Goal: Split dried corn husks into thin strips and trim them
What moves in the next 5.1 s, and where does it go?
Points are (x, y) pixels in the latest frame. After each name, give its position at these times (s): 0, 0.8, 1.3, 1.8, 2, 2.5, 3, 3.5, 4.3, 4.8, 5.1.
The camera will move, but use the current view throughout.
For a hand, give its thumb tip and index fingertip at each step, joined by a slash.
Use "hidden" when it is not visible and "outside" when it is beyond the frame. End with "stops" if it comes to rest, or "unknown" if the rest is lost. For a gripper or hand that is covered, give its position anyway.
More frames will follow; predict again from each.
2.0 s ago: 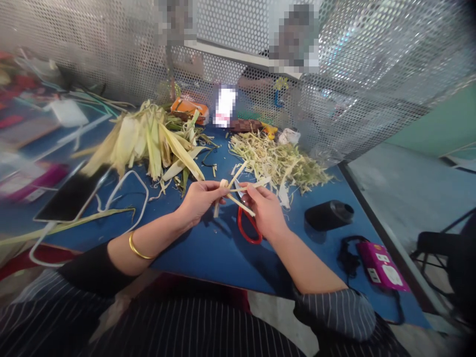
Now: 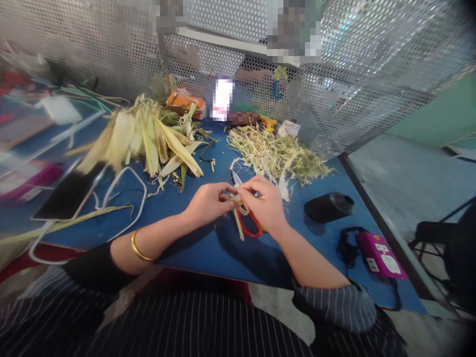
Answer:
knotted corn husk strips: (235, 199) (240, 210) (235, 202) (232, 191) (222, 179) (227, 179) (225, 178) (222, 177) (225, 186) (229, 196) (230, 200)
left hand: (236, 205)/(237, 201) (239, 215)/(239, 220) (241, 205)/(236, 210) (237, 192)/(232, 200) (230, 180)/(227, 186) (232, 181)/(229, 190) (229, 181)/(232, 182) (228, 179)/(226, 180) (230, 185)/(226, 189) (236, 189)/(232, 202) (238, 200)/(234, 206)
right hand: (240, 190)/(239, 197) (250, 179)/(245, 187) (245, 184)/(238, 181) (245, 181)/(244, 189) (257, 182)/(254, 180) (220, 197)/(218, 203) (224, 201)/(223, 207) (236, 197)/(235, 188) (248, 182)/(233, 191) (243, 186)/(240, 187) (241, 187)/(239, 189)

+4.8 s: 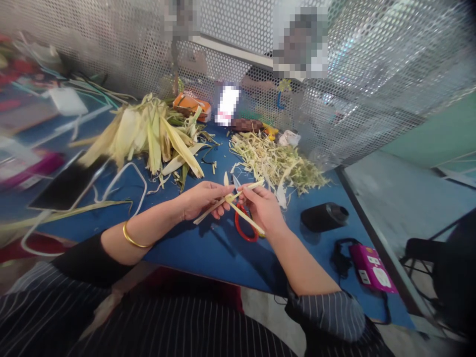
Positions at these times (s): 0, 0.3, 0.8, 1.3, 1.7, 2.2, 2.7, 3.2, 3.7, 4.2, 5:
knotted corn husk strips: (229, 198) (230, 202) (235, 216) (234, 213) (234, 203) (233, 203) (229, 184) (227, 186) (227, 190) (225, 191) (230, 200)
left hand: (237, 191)/(232, 205) (238, 203)/(233, 209) (243, 216)/(234, 226) (243, 226)/(235, 230) (243, 205)/(240, 211) (239, 202)/(237, 210) (234, 190)/(236, 186) (232, 188)/(232, 183) (234, 191)/(231, 192) (231, 189)/(229, 191) (239, 198)/(231, 207)
right hand: (244, 189)/(240, 190) (241, 190)/(239, 193) (234, 197)/(236, 205) (230, 198)/(235, 209) (257, 180)/(258, 174) (245, 186)/(241, 192) (226, 199)/(225, 203) (225, 204)/(226, 213) (236, 198)/(234, 202) (231, 204)/(232, 215) (241, 193)/(238, 194)

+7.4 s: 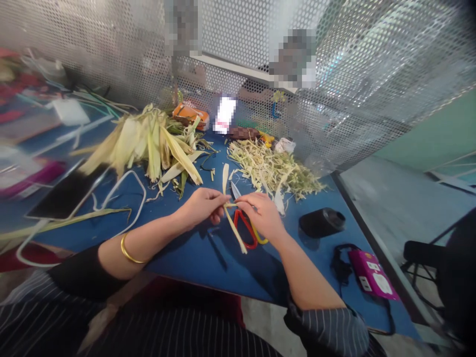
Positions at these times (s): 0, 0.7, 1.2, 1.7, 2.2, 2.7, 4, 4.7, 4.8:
knotted corn husk strips: (227, 204) (225, 186) (226, 191) (245, 197) (237, 212) (236, 214) (230, 209) (230, 199) (230, 202)
left hand: (234, 199)/(226, 211) (230, 190)/(230, 188) (229, 194)/(226, 188) (233, 202)/(234, 191) (240, 213)/(240, 212) (240, 216)/(239, 218) (236, 204)/(228, 214) (232, 198)/(234, 200) (233, 200)/(235, 201)
right hand: (239, 200)/(236, 204) (230, 210)/(229, 211) (224, 211)/(223, 221) (260, 188)/(255, 193) (242, 198)/(239, 204) (245, 195)/(241, 201) (239, 205)/(234, 206) (235, 204)/(232, 205) (234, 206)/(231, 206)

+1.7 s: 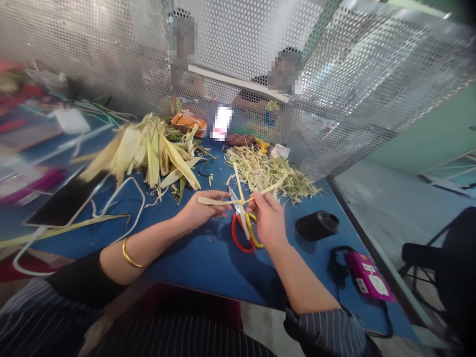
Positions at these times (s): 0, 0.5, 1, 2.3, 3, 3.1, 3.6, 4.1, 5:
knotted corn husk strips: (242, 202) (234, 217) (233, 218) (227, 214) (227, 204) (227, 207) (224, 201) (228, 236) (224, 208)
left hand: (231, 207)/(231, 196) (238, 218)/(238, 216) (238, 220)/(237, 223) (233, 208)/(226, 219) (229, 203)/(231, 205) (230, 205)/(233, 206) (229, 198)/(229, 206) (235, 237)/(226, 247) (231, 201)/(230, 212)
right hand: (256, 193)/(252, 198) (239, 203)/(237, 209) (242, 200)/(238, 206) (236, 210)/(232, 211) (232, 209)/(230, 210) (231, 211)/(228, 211) (242, 207)/(238, 207) (231, 213)/(232, 218) (231, 219)/(229, 219)

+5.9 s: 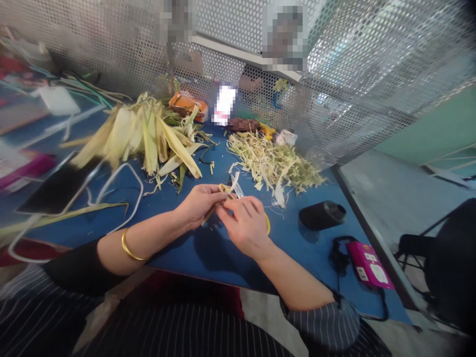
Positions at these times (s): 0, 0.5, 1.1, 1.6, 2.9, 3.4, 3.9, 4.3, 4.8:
knotted corn husk strips: (226, 191) (230, 196) (223, 188) (228, 193) (230, 194) (232, 196) (233, 199) (234, 201) (235, 202)
left hand: (234, 197)/(236, 198) (234, 199)/(238, 194) (229, 188)/(227, 185) (233, 198)/(231, 194) (233, 195)/(233, 191) (236, 198)/(232, 195) (234, 201)/(227, 198) (231, 204)/(229, 202) (231, 204)/(230, 203)
right hand: (226, 212)/(217, 207) (240, 197)/(239, 199) (239, 199)/(235, 195) (237, 204)/(229, 202) (246, 201)/(241, 199) (247, 198)/(245, 197) (240, 201)/(241, 209) (238, 204)/(238, 212) (240, 205)/(241, 213)

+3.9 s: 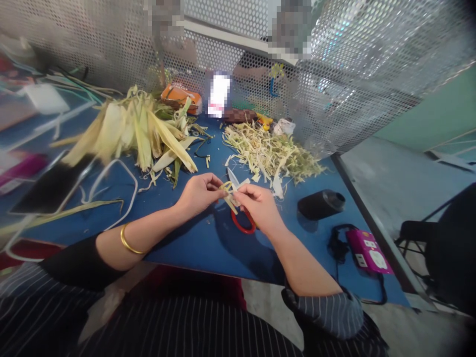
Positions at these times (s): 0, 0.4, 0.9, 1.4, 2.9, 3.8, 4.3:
knotted corn husk strips: (228, 191) (230, 193) (231, 194) (233, 203) (234, 213) (223, 183) (224, 184)
left hand: (230, 194)/(223, 191) (227, 197)/(225, 194) (227, 197)/(226, 196) (232, 204)/(231, 203) (239, 215)/(229, 221) (231, 186)/(227, 192) (229, 183)/(227, 187)
right hand: (235, 193)/(237, 201) (234, 197)/(234, 205) (236, 198)/(237, 206) (235, 191)/(237, 199) (238, 186)/(237, 190) (218, 207)/(212, 202) (219, 211)/(213, 209)

